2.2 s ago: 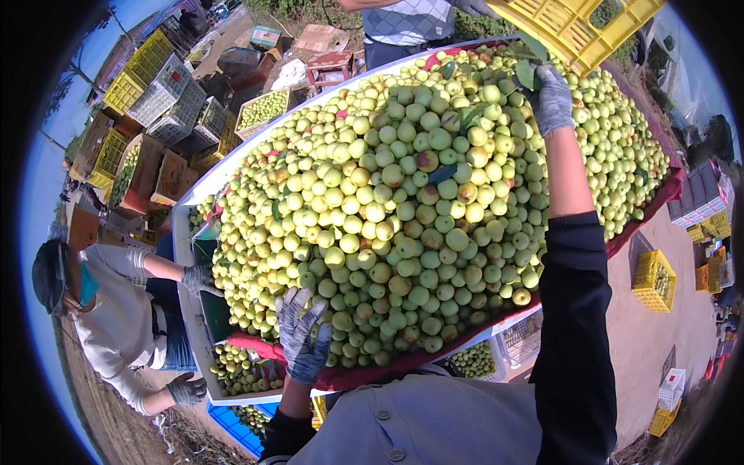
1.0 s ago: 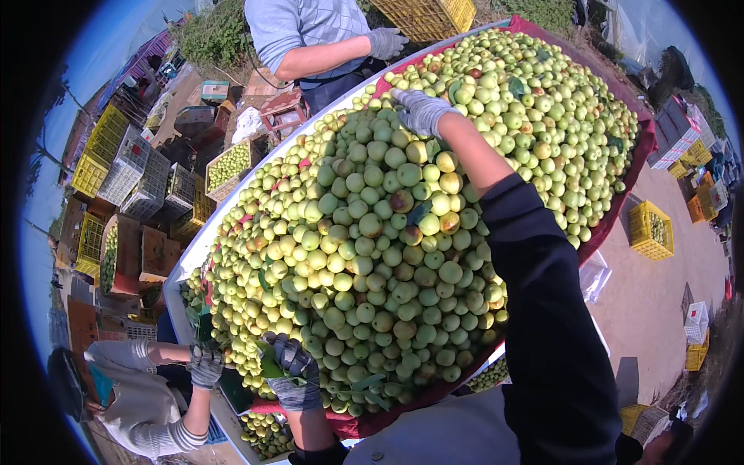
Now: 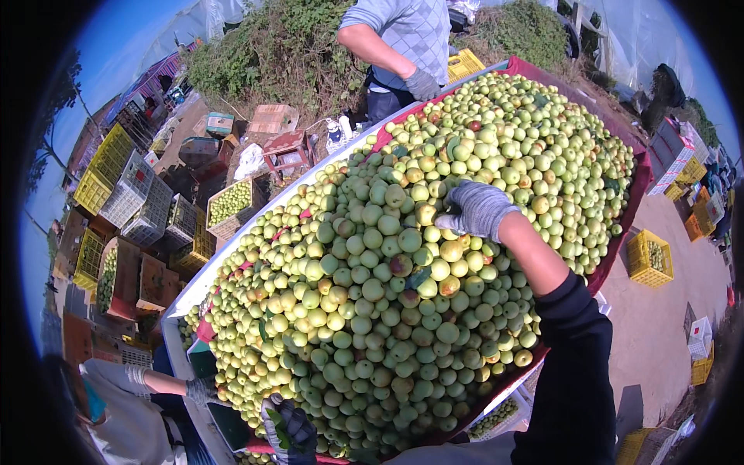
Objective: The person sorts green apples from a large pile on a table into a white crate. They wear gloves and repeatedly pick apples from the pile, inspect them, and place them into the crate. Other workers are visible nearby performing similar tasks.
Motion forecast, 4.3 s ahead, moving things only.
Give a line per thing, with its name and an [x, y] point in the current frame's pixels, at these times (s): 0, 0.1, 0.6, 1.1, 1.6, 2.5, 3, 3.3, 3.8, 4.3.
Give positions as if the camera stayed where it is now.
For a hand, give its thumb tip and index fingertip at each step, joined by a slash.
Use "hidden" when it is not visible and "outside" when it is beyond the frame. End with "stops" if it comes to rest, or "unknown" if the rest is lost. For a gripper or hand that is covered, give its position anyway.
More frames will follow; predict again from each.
bunch of green leaves: [282, 432] [281, 430] [343, 399] [294, 458] [277, 364] [256, 338] [271, 359] [272, 387] [275, 421] [269, 421]
left hand: [261, 404]/[274, 400] [262, 406]/[276, 403] [304, 380]/[332, 354] [260, 428]/[284, 444] [261, 336]/[254, 331] [242, 316]/[235, 312] [254, 343]/[251, 331] [250, 373]/[261, 365] [272, 397]/[266, 382] [252, 414]/[258, 406]
right hand: [444, 214]/[458, 208] [441, 232]/[459, 217] [361, 372]/[357, 352] [336, 168]/[336, 159] [314, 163]/[314, 166] [265, 264]/[267, 258] [248, 258]/[253, 245] [249, 277]/[257, 265] [260, 410]/[247, 393] [287, 310]/[268, 303]

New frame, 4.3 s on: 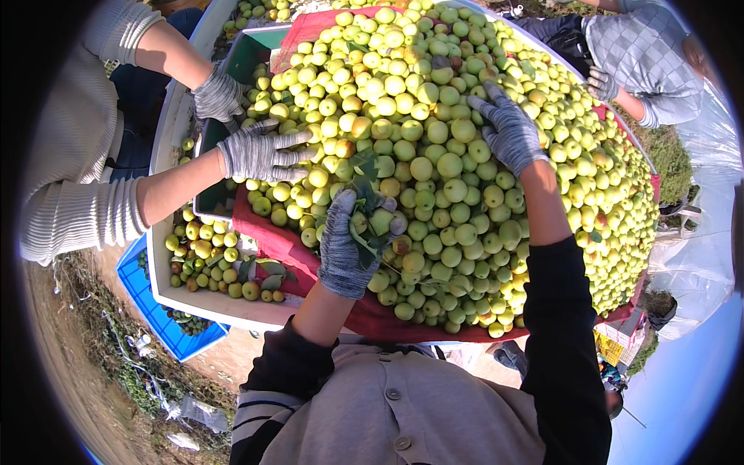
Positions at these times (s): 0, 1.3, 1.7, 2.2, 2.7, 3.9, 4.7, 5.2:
bunch of green leaves: [369, 223] hidden [366, 82] [393, 296] [279, 354] hidden hidden hidden
left hand: [342, 193]/[362, 188] [349, 58]/[339, 53] [377, 60]/[366, 52] [379, 245]/[409, 223] [261, 325]/[277, 309] [246, 317]/[243, 300] [185, 337]/[161, 322] [149, 259]/[143, 250]
right hand: [487, 123]/[475, 95] [444, 69]/[461, 60] [449, 81]/[472, 73] [386, 269]/[391, 245] [278, 325]/[272, 263] [337, 255]/[339, 237] [237, 338]/[218, 317] [176, 400]/[141, 412]

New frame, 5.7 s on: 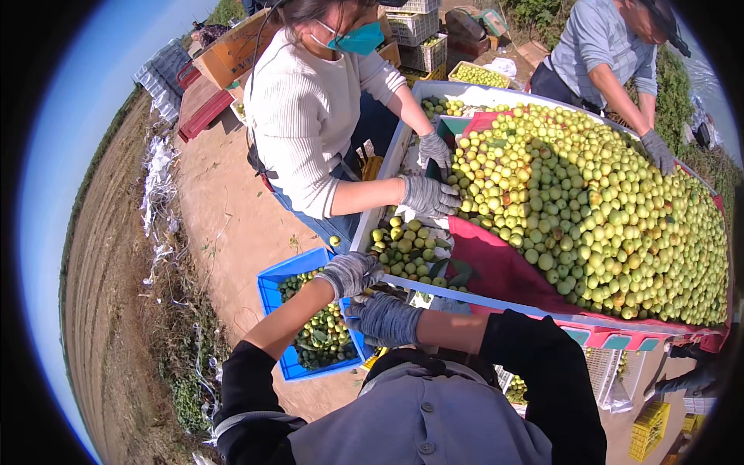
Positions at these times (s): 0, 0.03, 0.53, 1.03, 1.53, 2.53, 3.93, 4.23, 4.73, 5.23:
left hand: [376, 291]/[373, 277] [397, 291]/[398, 268] [572, 403]/[605, 397] [503, 265]/[507, 250] [521, 241]/[525, 217] [544, 190]/[541, 185] [536, 227]/[533, 220] [505, 222]/[513, 227] [359, 347]/[351, 342] [419, 297]/[417, 295]
right hand: [362, 349]/[339, 333] [379, 330]/[358, 314] [549, 205]/[551, 196] [577, 283]/[578, 270] [586, 217]/[594, 204] [601, 197]/[598, 187] [569, 204]/[570, 200] [534, 235]/[530, 222] [625, 187]/[622, 176] [635, 186]/[635, 182]

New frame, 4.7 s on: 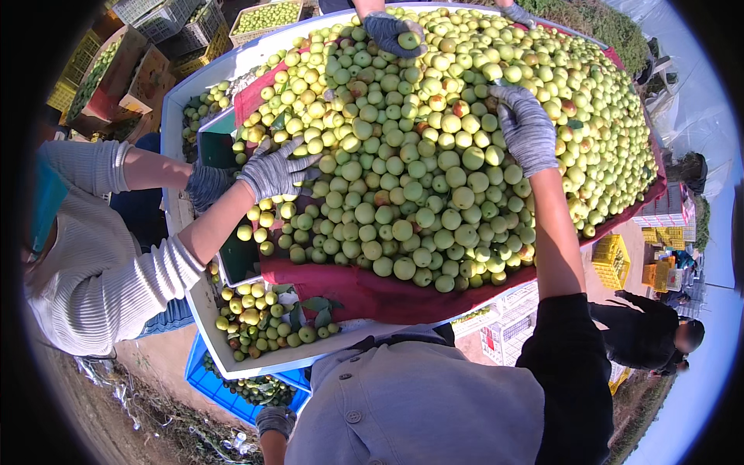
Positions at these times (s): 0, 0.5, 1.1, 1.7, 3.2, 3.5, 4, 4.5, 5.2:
dark green leaf: hidden hidden hidden [346, 255] [361, 250] [323, 300] [248, 403] hidden hidden
pale green apple: hidden hidden hidden hidden [358, 216] [357, 299] [228, 411] hidden hidden
blemished yellow-green apple: hidden hidden hidden hidden [465, 133] [344, 270] [238, 396] hidden hidden
blemished yellow-green apple: hidden hidden hidden hidden [476, 156] [343, 285] [223, 398] hidden hidden
left hand: [294, 411]/[285, 405] [297, 370]/[295, 363] [329, 318]/[329, 294] [330, 228]/[349, 223] [333, 204]/[372, 201] [329, 275]/[377, 267] [213, 407]/[215, 392] [218, 407]/[201, 408] [356, 248]/[350, 221]
right hand: [496, 110]/[487, 94] [508, 88]/[506, 81] [449, 105]/[450, 91] [429, 124]/[429, 111] [463, 130]/[455, 127] [371, 317]/[363, 290] [403, 230]/[393, 224] [399, 235]/[390, 224] [428, 269]/[421, 261]

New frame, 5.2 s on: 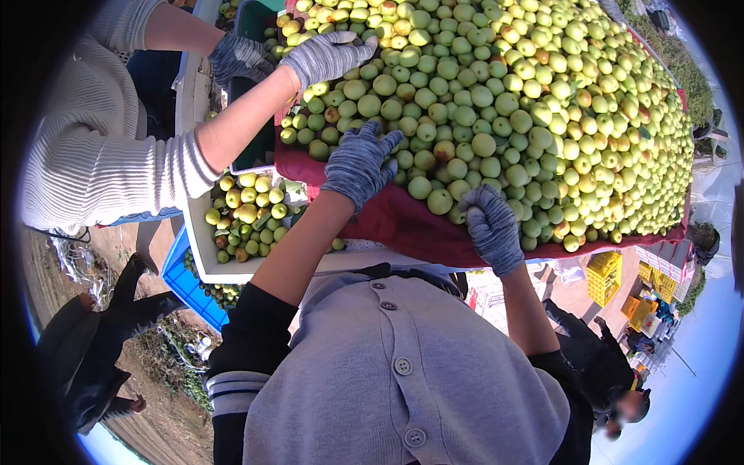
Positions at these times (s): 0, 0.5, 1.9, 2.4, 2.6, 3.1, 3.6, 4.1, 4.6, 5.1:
left hand: [389, 162]/[392, 131] [335, 126]/[320, 118] [317, 122]/[299, 96] [332, 123]/[307, 87] [330, 120]/[304, 84] [328, 121]/[313, 91] [333, 129]/[330, 94] [322, 127]/[316, 97] stops
right hand: [468, 208]/[463, 196] [479, 147]/[472, 134] [484, 196]/[474, 177] [431, 67]/[419, 42] [398, 90]/[380, 66] [433, 166]/[419, 147] [498, 136]/[489, 116] [494, 184]/[492, 176] [497, 152]/[496, 147] [496, 116]/[485, 108]

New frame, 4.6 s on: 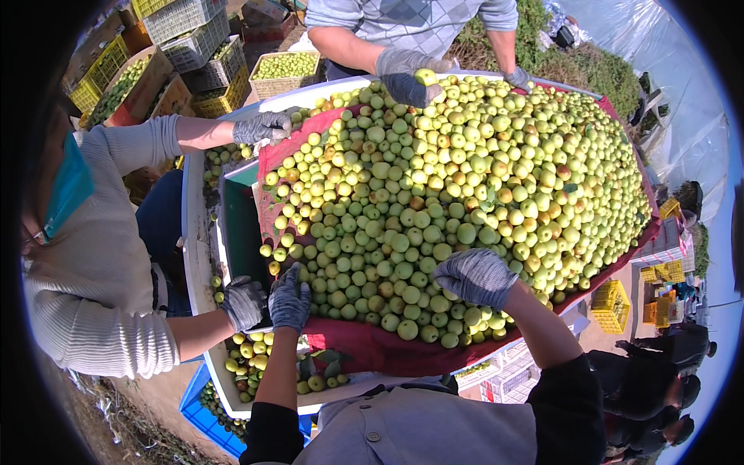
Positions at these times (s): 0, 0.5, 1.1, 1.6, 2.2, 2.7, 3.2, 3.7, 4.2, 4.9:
small green apple: hidden hidden hidden hidden hidden hidden [433, 331] [400, 261] [421, 206] [404, 226]
left hand: [304, 287]/[294, 266] [305, 287]/[295, 265] [305, 283]/[295, 264] [306, 281]/[293, 257] [321, 287]/[301, 256] [327, 296]/[312, 262] [315, 283]/[296, 258] [322, 292]/[302, 260] [323, 291]/[299, 261] [329, 293]/[310, 265]
right hand: [441, 280]/[441, 275] [435, 250]/[426, 246] [399, 188]/[390, 182] [355, 269]/[345, 254] [398, 261]/[388, 258] [357, 278]/[356, 265] [419, 337]/[416, 318] [385, 273]/[389, 239] [411, 212]/[416, 196] [390, 246]/[394, 239]

